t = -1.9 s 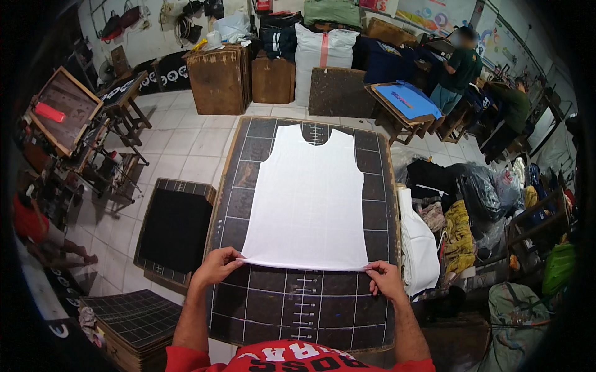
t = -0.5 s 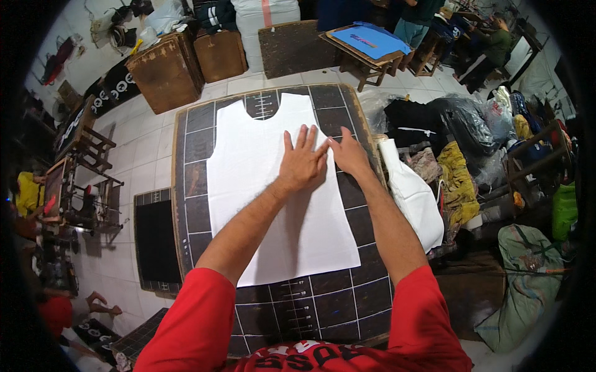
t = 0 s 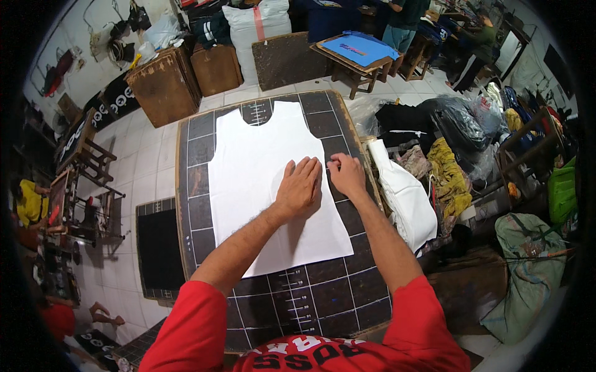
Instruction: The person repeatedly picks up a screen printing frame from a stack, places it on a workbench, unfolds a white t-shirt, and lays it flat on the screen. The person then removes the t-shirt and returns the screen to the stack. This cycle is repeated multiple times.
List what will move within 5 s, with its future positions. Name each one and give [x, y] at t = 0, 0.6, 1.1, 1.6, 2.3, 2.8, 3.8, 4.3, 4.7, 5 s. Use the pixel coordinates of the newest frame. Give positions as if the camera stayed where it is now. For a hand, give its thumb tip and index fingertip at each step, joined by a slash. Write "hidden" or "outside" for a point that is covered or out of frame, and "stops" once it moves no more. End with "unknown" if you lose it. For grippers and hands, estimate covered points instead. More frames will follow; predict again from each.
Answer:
left hand: [316, 184]/[318, 163] [315, 157]/[318, 138] [315, 157]/[319, 138] [317, 169]/[322, 150] [320, 183]/[323, 163] unknown
right hand: [329, 163]/[334, 156] [322, 145]/[328, 138] [321, 154]/[325, 153] [323, 166]/[330, 159] [326, 185]/[332, 182] [331, 194]/[337, 194] [335, 238]/[342, 237] [342, 242]/[349, 242] [321, 200]/[327, 183] [266, 179]/[264, 158]

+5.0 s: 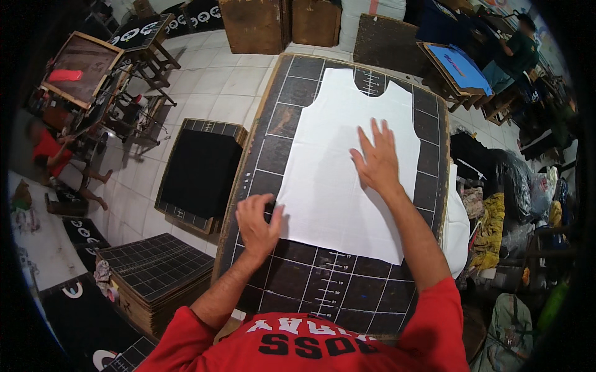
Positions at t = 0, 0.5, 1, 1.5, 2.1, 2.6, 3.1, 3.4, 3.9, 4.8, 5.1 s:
black gridded board with red marks: hidden hidden hidden hidden hidden hidden outside outside outside outside [206, 337]
left hand: [279, 207]/[270, 198] [288, 176]/[281, 176] [280, 194]/[270, 183] [263, 187]/[253, 175] [359, 214]/[364, 183] [332, 295]/[336, 266] [220, 319]/[216, 316] outside outside outside [194, 323]/[201, 321]
right hand: [354, 151]/[362, 130] [308, 134]/[307, 113] [291, 192]/[284, 169] [278, 275]/[267, 256] [321, 286]/[317, 265] [372, 255]/[393, 233] [413, 238]/[425, 224] [355, 276]/[364, 258] [286, 336]/[278, 326] outside/[213, 352] outside/[319, 342]

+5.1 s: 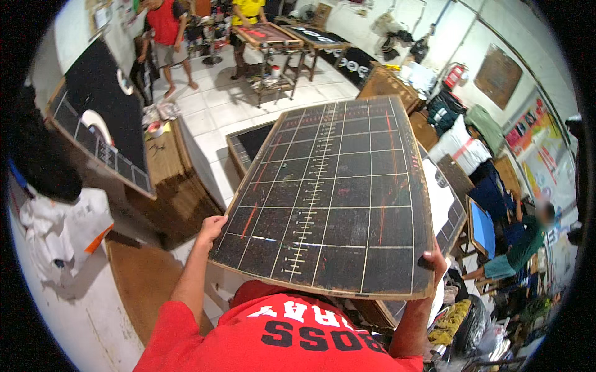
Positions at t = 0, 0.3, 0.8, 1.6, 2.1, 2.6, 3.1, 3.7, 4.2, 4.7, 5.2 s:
black gridded board with red marks: [331, 195] [364, 178] [408, 214] [269, 204] [356, 167] [373, 197] [378, 207] [376, 205] [379, 203] [377, 207] [379, 209]
left hand: [227, 213]/[226, 220] [251, 177]/[248, 185] [294, 180]/[282, 185] [268, 153]/[276, 133] [235, 144]/[237, 150] [295, 138]/[292, 152] [308, 160]/[306, 162] [307, 159]/[304, 159] [308, 161]/[303, 162] [308, 159]/[303, 162] [311, 162]/[308, 151]
right hand: [432, 250]/[421, 222] [424, 284]/[422, 268] [373, 344]/[374, 337] [291, 306]/[297, 311] [368, 288]/[362, 292] [404, 262]/[407, 261] [398, 273]/[407, 274] [401, 236]/[409, 236] [413, 232]/[414, 236] [390, 309]/[390, 310] [383, 299]/[380, 300]

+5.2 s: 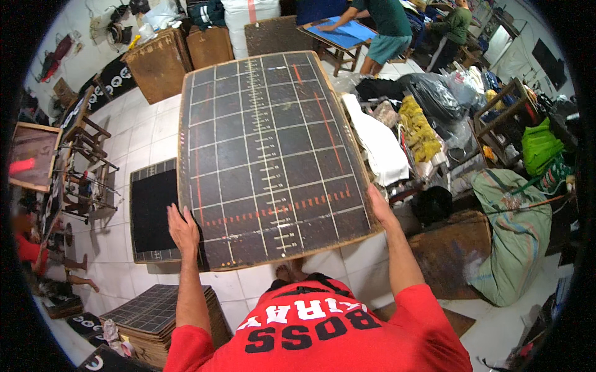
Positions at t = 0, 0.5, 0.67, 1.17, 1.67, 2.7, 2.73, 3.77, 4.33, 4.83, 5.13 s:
bundle of white fabric panels: [378, 144] [378, 144] [378, 144] [380, 142] [392, 137] [410, 134] [411, 134] [472, 132] [469, 115] [447, 137] [444, 143]
left hand: [186, 209]/[173, 205] [319, 214]/[299, 193] [330, 198]/[310, 180] [319, 190]/[305, 179] [390, 156]/[390, 164] [399, 145]/[401, 135] [401, 142]/[401, 135] [397, 122]/[400, 114] [392, 55]/[397, 47] [361, 162]/[364, 156] [358, 171]/[360, 164]
right hand: [371, 185]/[368, 183] [380, 188]/[369, 192] [381, 193]/[383, 191] [388, 173]/[392, 172] [396, 163]/[403, 164] [409, 138]/[407, 130] [409, 139]/[409, 130] [456, 127]/[453, 119] [485, 90]/[481, 84] [433, 163]/[429, 161] [426, 176]/[425, 173]

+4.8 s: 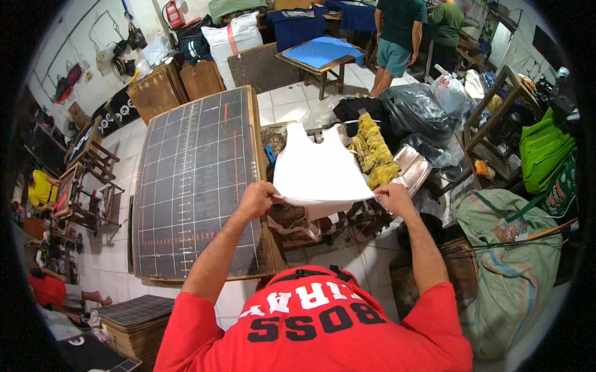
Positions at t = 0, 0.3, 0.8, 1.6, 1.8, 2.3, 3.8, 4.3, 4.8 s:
white sleeveless shirt panel: hidden hidden hidden [318, 174] [319, 172] [311, 115] [159, 107] [181, 89] [195, 124]
bundle of white fabric panels: [319, 169] [323, 178] [322, 181] [303, 161] stops
left hand: [275, 198]/[278, 192] [276, 207]/[281, 200] [280, 205]/[282, 204] [278, 186]/[283, 182] [273, 179]/[277, 175] [232, 88]/[238, 85] [111, 85]/[115, 83] [149, 110]/[153, 111] [160, 151]/[162, 154]
right hand: [380, 193]/[376, 191] [378, 209]/[377, 205] [373, 221]/[373, 216] [360, 202]/[357, 196] [369, 198]/[367, 190] [405, 121]/[399, 111] [206, 31]/[208, 31] [228, 80]/[228, 83] [238, 127]/[240, 132]

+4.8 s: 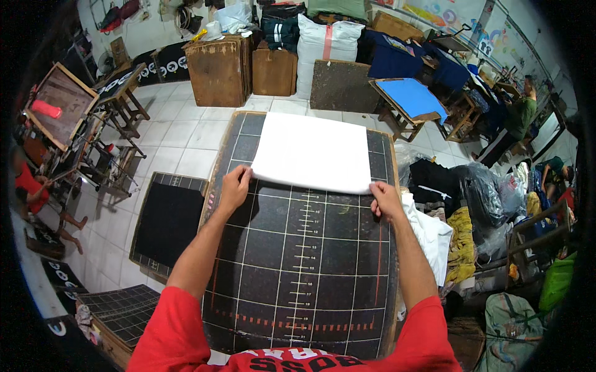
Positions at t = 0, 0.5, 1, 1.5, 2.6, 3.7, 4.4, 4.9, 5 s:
white sleeveless shirt panel: [312, 152] [307, 175] [306, 192] [305, 203] [303, 205] stops
left hand: [250, 170]/[249, 173] [238, 218]/[237, 220] [232, 246]/[231, 248] [229, 263]/[229, 263] [230, 278]/[228, 276] [244, 229]/[233, 222] [238, 238]/[229, 227] [272, 246]/[259, 219] [283, 251]/[269, 223]
right hand: [371, 184]/[367, 189] [369, 232]/[366, 236] [368, 261]/[364, 263] [367, 277]/[364, 278] [366, 286]/[363, 284] [263, 184]/[264, 163] [250, 238]/[241, 219] [264, 303]/[262, 297] [285, 279]/[284, 276]

